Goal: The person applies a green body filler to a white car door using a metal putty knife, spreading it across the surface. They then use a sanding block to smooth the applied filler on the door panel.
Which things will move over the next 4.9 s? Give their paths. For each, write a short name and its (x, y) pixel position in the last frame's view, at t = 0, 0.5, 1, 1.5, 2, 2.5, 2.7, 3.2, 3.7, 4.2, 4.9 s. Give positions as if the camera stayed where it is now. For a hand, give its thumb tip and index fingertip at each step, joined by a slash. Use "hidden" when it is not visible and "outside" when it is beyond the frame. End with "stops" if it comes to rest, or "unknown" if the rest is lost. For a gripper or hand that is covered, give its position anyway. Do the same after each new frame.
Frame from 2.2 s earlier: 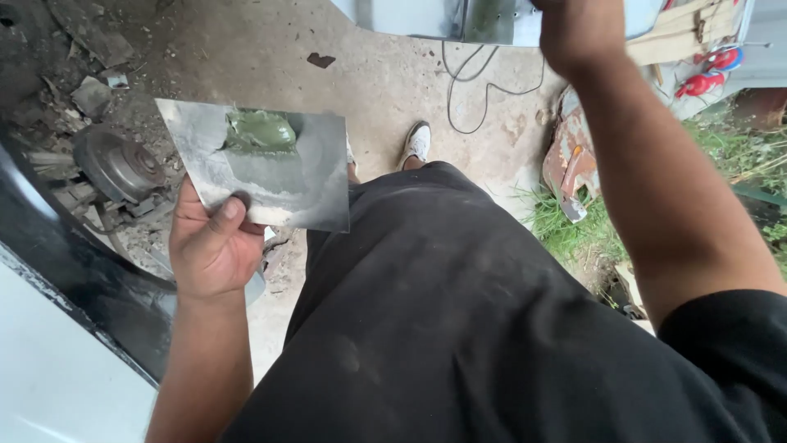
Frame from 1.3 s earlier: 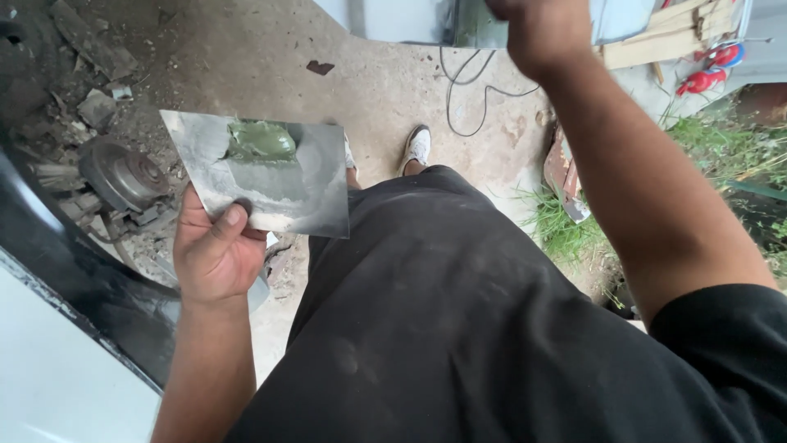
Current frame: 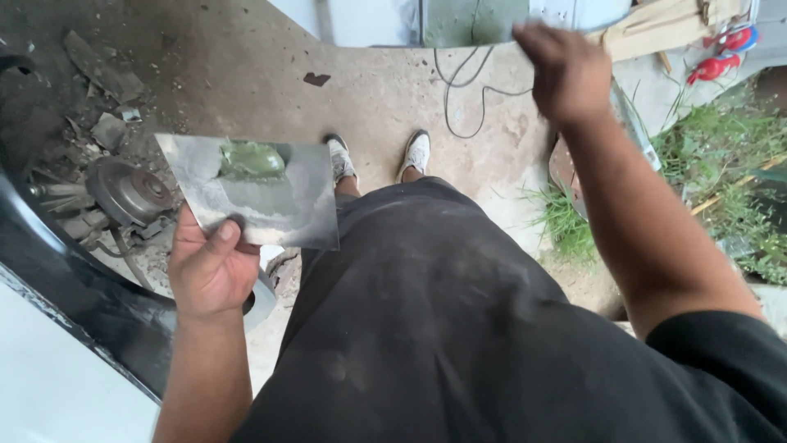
metal spreader plate with green filler blob: (255, 191) (271, 194) (278, 192) (279, 191) (284, 189) (285, 193) (292, 191) (290, 191) (285, 194) (277, 188) (269, 185)
metal putty knife blade: (521, 33) (495, 60) (512, 29) (536, 16) (562, 14) (567, 39) (552, 7) (580, 24) (534, 91) (533, 30) (574, 63)
left hand: (230, 228)/(210, 174) (248, 229)/(223, 172) (255, 227)/(232, 169) (258, 225)/(240, 168) (264, 225)/(242, 166) (267, 227)/(242, 167) (272, 226)/(249, 164) (270, 228)/(247, 161) (261, 228)/(238, 160) (252, 220)/(237, 157) (240, 215)/(224, 169)
right hand: (528, 42)/(510, 33) (510, 66)/(487, 61) (516, 50)/(508, 30) (559, 17)/outside (582, 22)/(559, 0) (568, 54)/(559, 38) (572, 19)/outside (583, 38)/(569, 25) (534, 100)/(529, 90) (530, 60)/(519, 40) (582, 74)/(590, 57)

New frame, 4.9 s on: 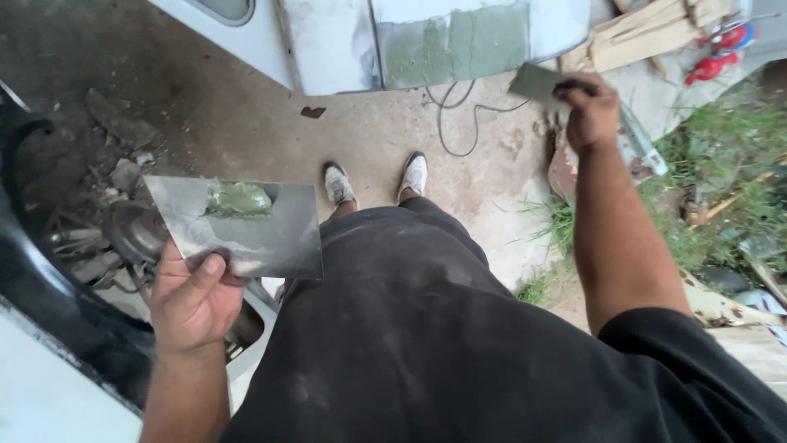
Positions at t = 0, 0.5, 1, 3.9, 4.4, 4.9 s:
metal spreader plate with green filler blob: (240, 228) (231, 227) (275, 139) (518, 350) (576, 323) (598, 308)
metal putty knife blade: (540, 84) (386, 119) (497, 122) hidden hidden (481, 37)
left hand: (214, 258)/(197, 217) (208, 260)/(187, 217) (265, 204)/(238, 134) (552, 364)/(511, 366) (611, 331)/(578, 342) (633, 316)/(594, 327)
right hand: (549, 93)/(555, 77) (404, 125)/(396, 105) (505, 129)/(514, 118) unknown

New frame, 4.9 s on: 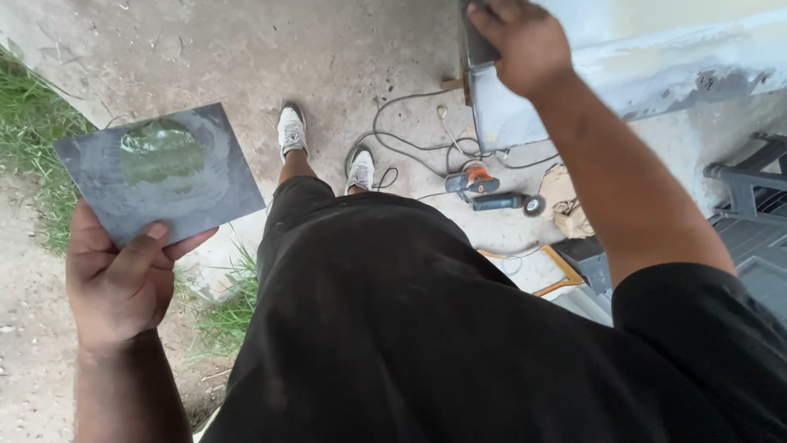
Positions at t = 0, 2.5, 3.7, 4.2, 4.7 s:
metal spreader plate with green filler blob: (161, 177) (137, 192) (179, 172) (155, 200) (154, 188)
metal putty knife blade: (478, 34) outside (537, 59) (549, 9) outside
left hand: (159, 230)/(120, 171) (138, 244)/(100, 191) (173, 228)/(139, 160) (156, 248)/(118, 200) (151, 235)/(120, 185)
right hand: (503, 57)/(473, 9) outside (564, 76)/(531, 62) unknown

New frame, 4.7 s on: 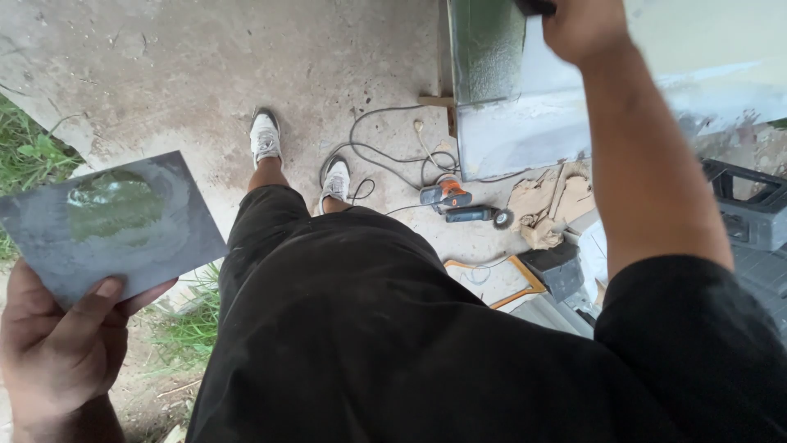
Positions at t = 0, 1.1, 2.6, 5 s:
metal spreader plate with green filler blob: (113, 229) (253, 170) (378, 147) (120, 183)
metal putty knife blade: (535, 6) outside (627, 45) outside
left hand: (109, 281)/(74, 227) (240, 231)/(224, 166) (318, 286)/(330, 226) (113, 221)/(100, 201)
right hand: (553, 25)/outside (609, 22)/outside (641, 80)/(718, 14) (541, 6)/outside

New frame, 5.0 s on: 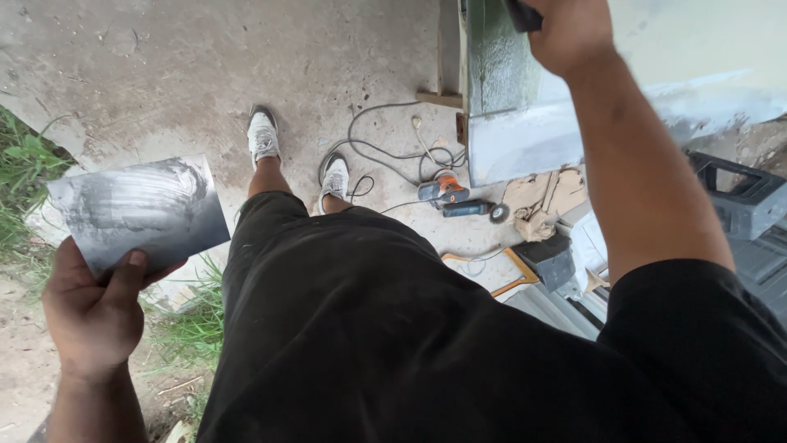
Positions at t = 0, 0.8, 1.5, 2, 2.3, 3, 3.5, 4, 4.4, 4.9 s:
metal spreader plate with green filler blob: (141, 215) (157, 210) (147, 233) (143, 242) (141, 241) (154, 226) (185, 219) (203, 217) (248, 205) (556, 205)
metal putty knife blade: (521, 15) (504, 117) hidden hidden hidden (498, 59) (494, 124) (576, 121) (592, 116) outside
left hand: (137, 254)/(122, 234) (150, 251)/(132, 213) (146, 272)/(129, 249) (143, 281)/(124, 257) (141, 280)/(122, 258) (151, 265)/(135, 243) (179, 259)/(161, 221) (195, 257)/(175, 218) (239, 243)/(221, 215) (498, 234)/(521, 188)
right hand: (542, 27)/(524, 3) (515, 144)/(493, 120) unknown

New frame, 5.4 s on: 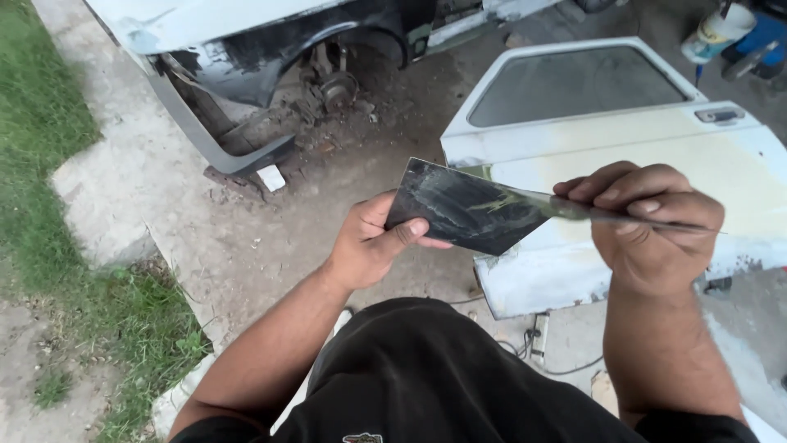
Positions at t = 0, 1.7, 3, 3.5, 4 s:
metal spreader plate with green filler blob: (465, 207) (319, 204) (325, 244) (377, 245) (439, 249)
metal putty knife blade: (609, 214) (597, 244) (508, 280) (570, 246) (565, 230)
left hand: (422, 225)/(437, 201) (304, 232)/(295, 230) (305, 268)/(303, 241) (359, 259)/(357, 237) (409, 259)/(414, 243)
right hand: (619, 226)/(641, 209) (628, 240)/(645, 241) (515, 288)/(524, 290) (580, 243)/(594, 239) (579, 238)/(576, 225)

